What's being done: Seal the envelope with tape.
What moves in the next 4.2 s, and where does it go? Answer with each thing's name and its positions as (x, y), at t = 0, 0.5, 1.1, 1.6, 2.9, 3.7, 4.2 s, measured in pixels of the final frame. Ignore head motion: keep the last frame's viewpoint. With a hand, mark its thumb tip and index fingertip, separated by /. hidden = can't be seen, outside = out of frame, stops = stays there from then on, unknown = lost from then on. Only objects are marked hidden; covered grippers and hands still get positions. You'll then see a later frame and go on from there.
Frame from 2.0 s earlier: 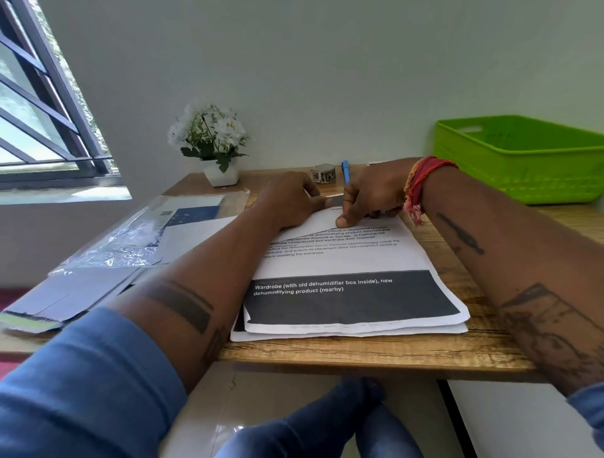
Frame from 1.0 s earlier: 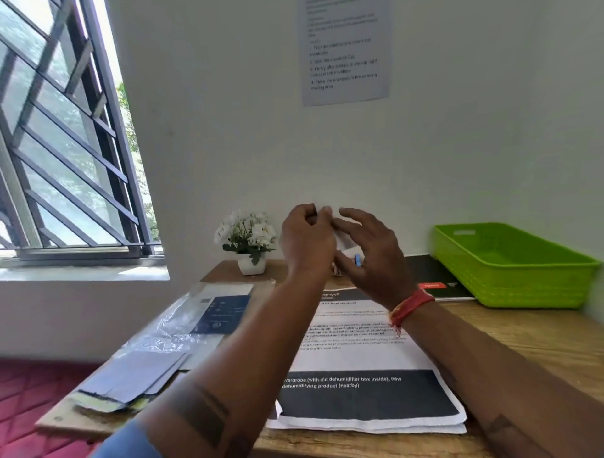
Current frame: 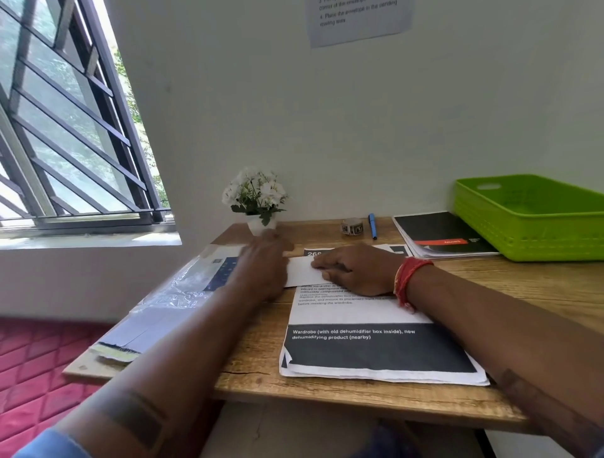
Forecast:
white envelope: (300, 271) (322, 271) (321, 266) (321, 266) (321, 266) (321, 266) (320, 272)
small stamp-like piece of tape: (355, 229) (355, 229) (355, 229) (355, 227) (371, 215) (374, 251) (376, 254)
left hand: (286, 258)/(292, 244) (316, 268)/(312, 250) (334, 220)/(335, 220) (355, 233)/(349, 223) (363, 217)/(370, 210) (366, 248)/(367, 247) (370, 248)/(369, 250)
right hand: (324, 273)/(313, 261) (338, 266)/(338, 248) (362, 228)/(359, 216) (361, 225)/(361, 224) (373, 211)/(372, 209) (375, 248)/(376, 246) (373, 249)/(385, 242)

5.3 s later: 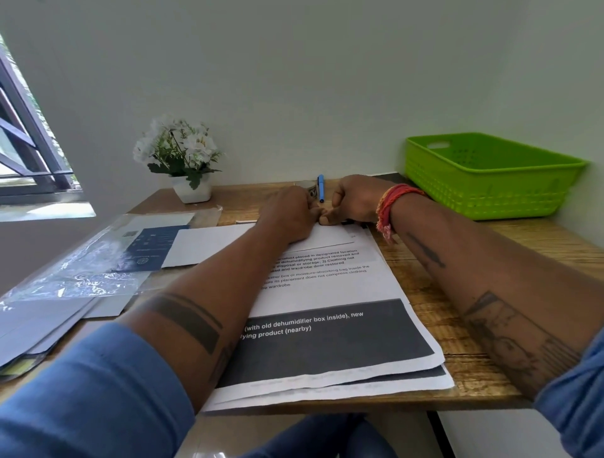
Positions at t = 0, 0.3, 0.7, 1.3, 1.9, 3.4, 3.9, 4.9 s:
white envelope: (255, 240) (255, 238) (252, 239) (250, 240) (250, 225) (253, 220) (255, 225) (327, 177)
small stamp-like piece of tape: hidden hidden hidden hidden (319, 199) (326, 177) (322, 181) (373, 113)
left hand: (319, 207)/(310, 215) (322, 207)/(312, 211) (321, 206)/(309, 215) (322, 212)/(319, 210) (315, 185)/(311, 189) (319, 164)/(318, 171) (313, 165)/(316, 173) (313, 140)/(313, 151)
right hand: (319, 222)/(336, 209) (318, 221)/(333, 211) (315, 222)/(332, 214) (315, 224)/(325, 213) (313, 205)/(325, 203) (315, 187)/(317, 191) (328, 172)/(324, 183) (392, 137)/(421, 135)

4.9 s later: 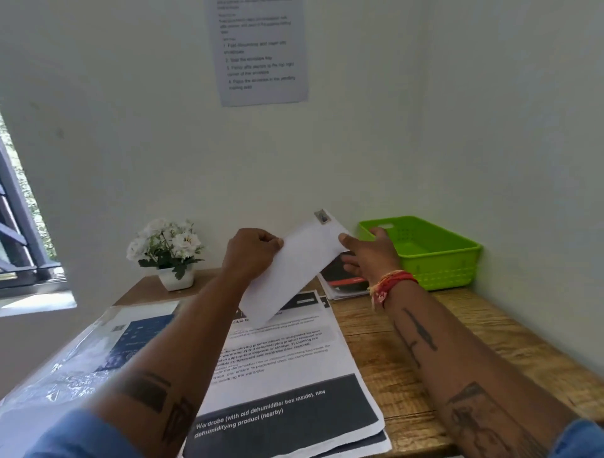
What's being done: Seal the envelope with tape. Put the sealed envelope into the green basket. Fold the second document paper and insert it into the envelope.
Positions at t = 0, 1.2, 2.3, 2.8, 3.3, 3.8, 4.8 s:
white envelope: (291, 269) (423, 249) (434, 257) stops
printed sheet numbered 2684 (wardrobe text): (281, 364) (281, 364) (284, 349) (267, 316) (277, 297) (264, 302) (251, 326)
left hand: (279, 239)/(280, 247) (355, 257)/(365, 258) (273, 304)/(259, 284) (242, 288)/(228, 275) (235, 282)/(226, 296) (196, 291)/(197, 291) (202, 288)/(196, 290)
right hand: (339, 235)/(362, 229) (422, 228)/(435, 226) (280, 297)/(279, 283) (304, 264)/(307, 265) (337, 251)/(336, 250) (321, 270)/(329, 274) (288, 306)/(282, 306)

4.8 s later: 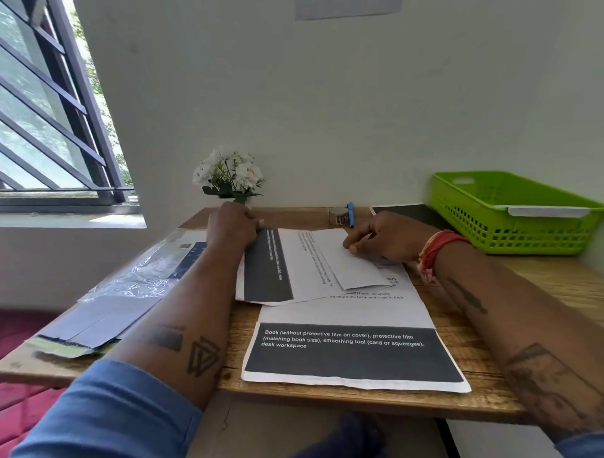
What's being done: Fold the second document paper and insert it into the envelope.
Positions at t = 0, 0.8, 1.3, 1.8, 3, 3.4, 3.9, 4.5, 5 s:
printed sheet numbered 2684 (wardrobe text): (307, 264) (310, 268) (316, 267) (316, 269) (318, 267) (323, 271) (328, 270) (337, 265) (340, 266)
left hand: (262, 220)/(256, 221) (234, 237)/(229, 229) (300, 206)/(320, 204) (325, 254)/(348, 240) (334, 247)/(346, 240) (344, 249)/(348, 239) (346, 248)/(346, 235) (346, 245)/(345, 238) (349, 247)/(350, 240)
right hand: (350, 247)/(344, 247) (350, 251)/(345, 249) (350, 251)/(345, 249) (354, 246)/(361, 247) (352, 237)/(350, 238) (344, 232)/(348, 227) (351, 220)/(352, 202) (361, 219)/(363, 202) (375, 214)/(374, 205)

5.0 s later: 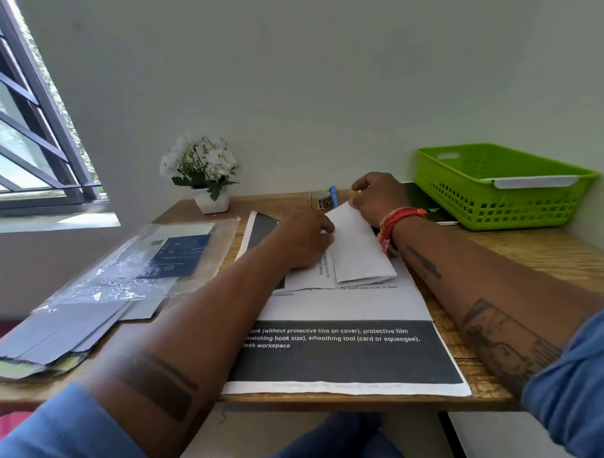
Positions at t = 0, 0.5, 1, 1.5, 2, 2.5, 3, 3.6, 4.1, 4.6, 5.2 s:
printed sheet numbered 2684 (wardrobe text): (323, 253) (323, 252) (310, 250) (302, 253) stops
left hand: (331, 232)/(332, 225) (329, 230)/(330, 225) (316, 193)/(318, 224) (290, 218)/(284, 202) (301, 233)/(306, 226) (302, 236)/(308, 217) (301, 238)/(307, 217) (301, 239)/(307, 217) (302, 237)/(308, 219) (300, 238)/(308, 220) (312, 231)/(280, 219)
right hand: (357, 196)/(356, 186) (341, 192)/(347, 199) (323, 180)/(322, 212) (316, 237)/(311, 232) (312, 230)/(323, 228) (319, 238)/(335, 235) (334, 262)/(350, 248) (337, 267)/(351, 253) (346, 225)/(324, 233) (336, 220)/(314, 219) (309, 223)/(312, 217)

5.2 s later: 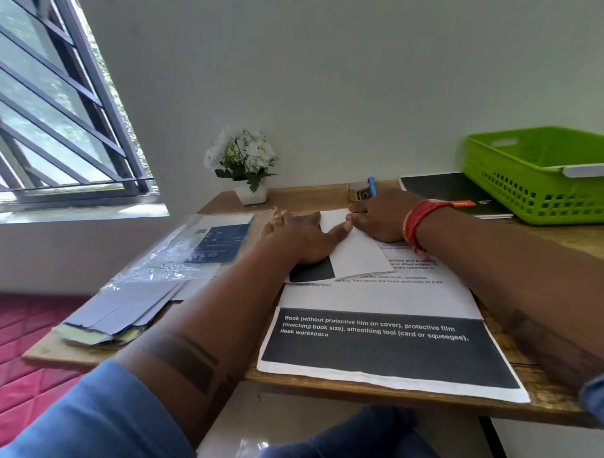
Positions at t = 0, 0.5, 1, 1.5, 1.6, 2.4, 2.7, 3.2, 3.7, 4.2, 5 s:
printed sheet numbered 2684 (wardrobe text): (340, 248) (343, 246) (343, 244) (348, 246) (349, 247) (358, 238) (359, 234) (358, 230) (345, 239) (346, 229) (326, 237)
left hand: (351, 223)/(317, 211) (318, 229)/(310, 218) (315, 225)/(304, 213) (316, 228)/(332, 214) (315, 230)/(338, 213) (319, 234)/(328, 221) (339, 227)/(328, 221) (356, 235)/(331, 212) (350, 229)/(329, 215) (351, 229)/(341, 222) (313, 198)/(312, 210)
right hand: (347, 215)/(349, 209) (344, 220)/(335, 211) (325, 235)/(317, 219) (342, 223)/(339, 225) (345, 214)/(347, 216) (352, 214)/(368, 183) (358, 216)/(367, 210) (344, 192)/(345, 203) (331, 213)/(323, 215) (346, 195)/(337, 206) (338, 214)/(330, 210)

